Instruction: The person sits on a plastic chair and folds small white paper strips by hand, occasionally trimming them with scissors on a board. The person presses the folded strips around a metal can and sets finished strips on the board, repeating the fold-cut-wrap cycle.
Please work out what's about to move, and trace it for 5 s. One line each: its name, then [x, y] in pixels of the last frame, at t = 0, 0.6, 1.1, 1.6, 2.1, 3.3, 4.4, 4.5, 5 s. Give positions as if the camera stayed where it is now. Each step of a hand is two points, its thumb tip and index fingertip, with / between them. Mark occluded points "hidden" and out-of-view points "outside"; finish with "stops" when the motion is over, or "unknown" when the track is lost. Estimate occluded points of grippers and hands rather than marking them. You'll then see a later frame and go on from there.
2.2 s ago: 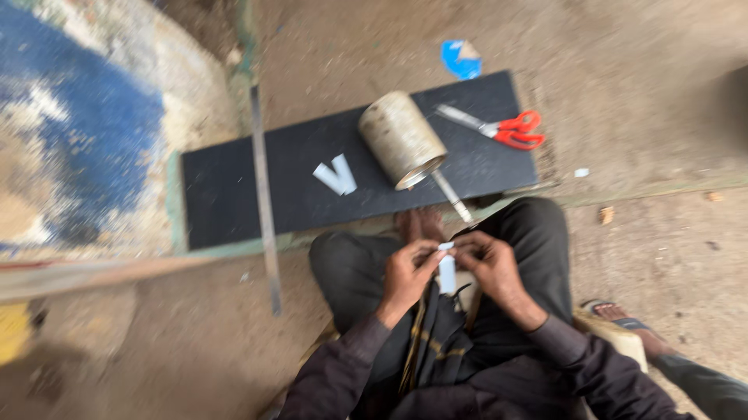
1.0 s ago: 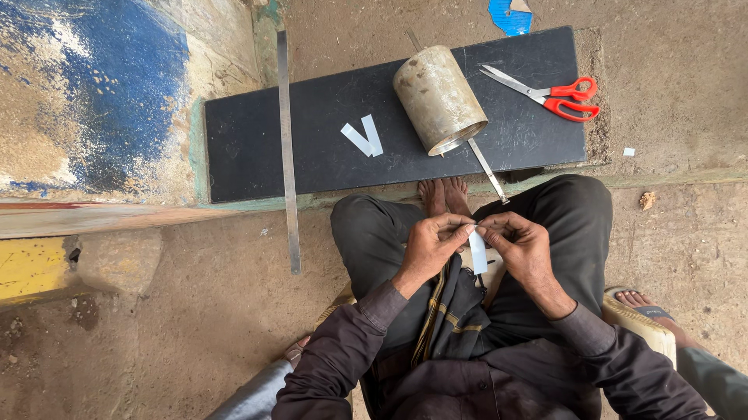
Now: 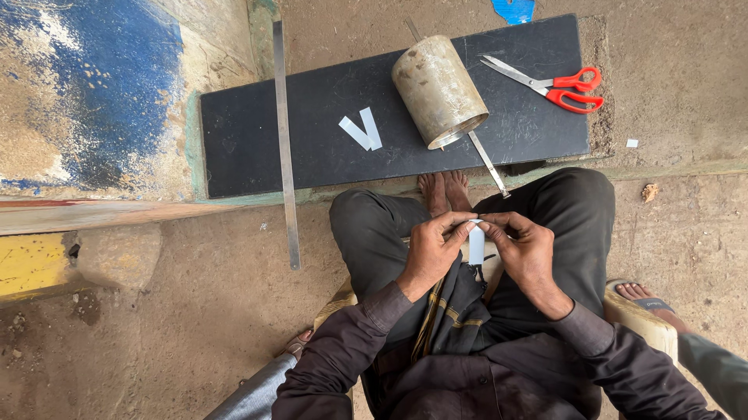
white paper strip: [476, 243] [476, 245] [474, 242] [472, 241] [465, 211] [479, 246] [488, 214] stops
left hand: [473, 227]/[474, 218] [473, 226]/[474, 220] [472, 226]/[473, 222] [470, 227]/[472, 225] [443, 206]/[439, 202] [474, 229]/[477, 220] [485, 196]/[484, 189] stops
right hand: [484, 226]/[484, 218] [482, 224]/[484, 219] [485, 227]/[485, 219] [487, 227]/[481, 222] [483, 227]/[480, 226] [486, 228]/[484, 220] [493, 192]/[496, 186] stops

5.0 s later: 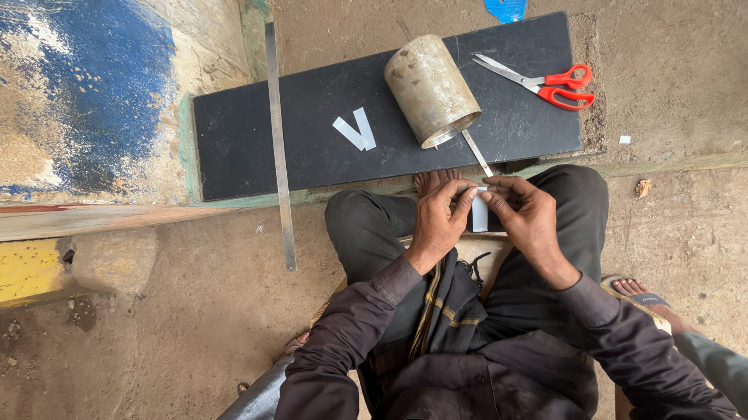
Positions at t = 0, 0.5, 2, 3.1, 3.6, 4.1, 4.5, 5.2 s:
white paper strip: [480, 211] [483, 213] [483, 213] [481, 146] [498, 137] stops
red-handled scissors: [535, 83] [535, 83] [535, 83] [538, 79] [594, 81] [598, 124] stops
left hand: [477, 193]/[476, 187] [478, 197]/[479, 188] [481, 199]/[482, 192] [507, 157]/[509, 147] [514, 156]/[517, 140] [532, 171]/[515, 132] stops
right hand: [486, 195]/[488, 181] [493, 195]/[494, 188] [492, 199]/[493, 192] [505, 73]/[510, 53] [544, 72]/[556, 69] [541, 129]/[537, 123] [540, 134]/[540, 127] [542, 133]/[542, 128]

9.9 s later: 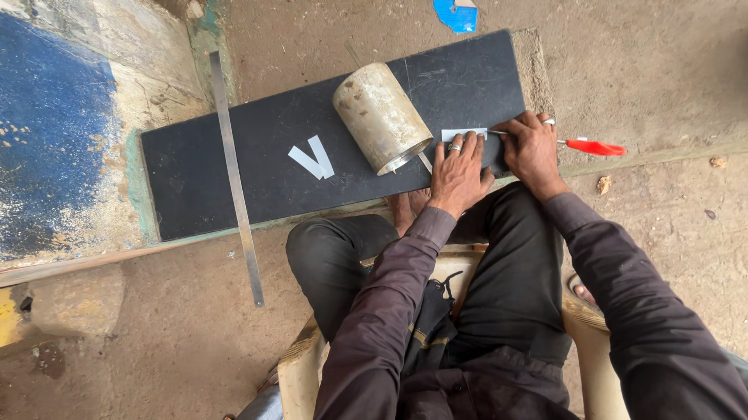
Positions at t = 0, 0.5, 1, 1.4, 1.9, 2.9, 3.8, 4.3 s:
white paper strip: [464, 133] [465, 134] [465, 135] [465, 135] [465, 135] [478, 165] [503, 176] [476, 183]
red-handled scissors: [557, 141] [561, 130] [561, 135] [561, 136] [561, 138] [571, 160] [548, 195] hidden
left hand: [489, 169]/[478, 133] [485, 168]/[479, 134] [485, 171]/[480, 135] [486, 172]/[480, 135] [484, 171]/[480, 135] [499, 173]/[498, 170] [495, 184]/[473, 150] [482, 169]/[477, 160]
right hand: [502, 136]/[495, 128] [502, 133]/[493, 130] [505, 139]/[495, 136] [505, 140]/[495, 138] [508, 142]/[498, 140] [530, 135]/[525, 112] [500, 159]/[498, 128] [491, 169]/[492, 157]

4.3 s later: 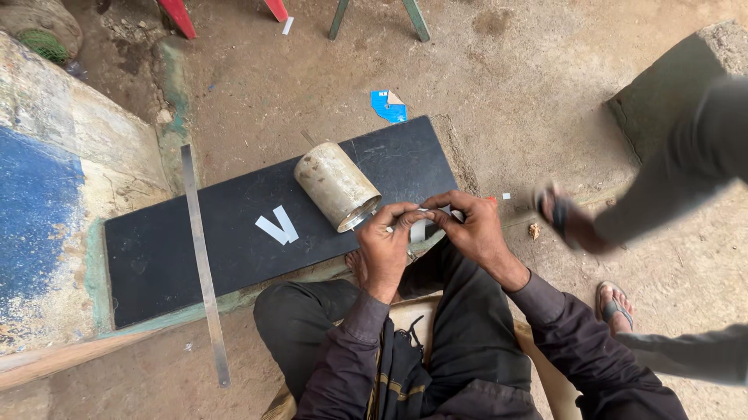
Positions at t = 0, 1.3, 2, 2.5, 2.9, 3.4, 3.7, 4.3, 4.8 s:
white paper strip: [418, 225] [413, 188] [410, 201] stops
red-handled scissors: hidden [497, 211] [497, 211] [486, 201] [483, 198] [485, 198] stops
left hand: [420, 213]/[415, 207] [425, 201]/[425, 196] [429, 202]/[425, 200] [438, 214]/[426, 195] [443, 224]/[426, 199] [444, 225]/[426, 201] [444, 224]/[426, 200] [440, 227]/[424, 200] [432, 226]/[423, 200]
right hand: [429, 213]/[427, 203] [464, 196]/[463, 192] [459, 199]/[460, 194] [449, 200]/[441, 195] [446, 200]/[438, 195] [448, 198]/[440, 194] [449, 198]/[440, 193] [443, 197]/[436, 193] [454, 199]/[438, 196]

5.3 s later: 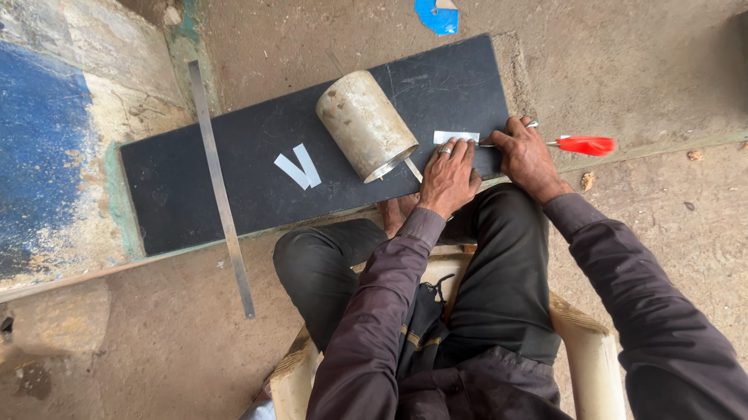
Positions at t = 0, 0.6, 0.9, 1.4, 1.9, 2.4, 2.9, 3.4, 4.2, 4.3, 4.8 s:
white paper strip: [456, 138] [457, 136] [456, 137] [457, 136] [456, 139] [465, 167] [449, 196] [435, 226] [425, 237] [425, 232] [412, 222]
red-handled scissors: [547, 144] [547, 150] [544, 140] [549, 149] [549, 136] [506, 120] [472, 120] stops
left hand: [473, 172]/[469, 139] [475, 171]/[469, 138] [473, 172]/[469, 139] [474, 170]/[470, 136] [473, 176]/[474, 142] [481, 179]/[481, 176] [437, 185]/[440, 180] [426, 225]/[429, 208] [407, 233]/[411, 220] [406, 228]/[408, 214] [396, 221]/[403, 208]
right hand: [506, 148]/[486, 142] [501, 151]/[486, 144] [497, 138]/[488, 134] [500, 142]/[497, 133] [501, 142]/[490, 132] [457, 91]/[454, 79] [458, 158]/[453, 149] [434, 241]/[435, 226] [424, 250]/[426, 233] [418, 248]/[421, 229] [421, 239]/[420, 215]

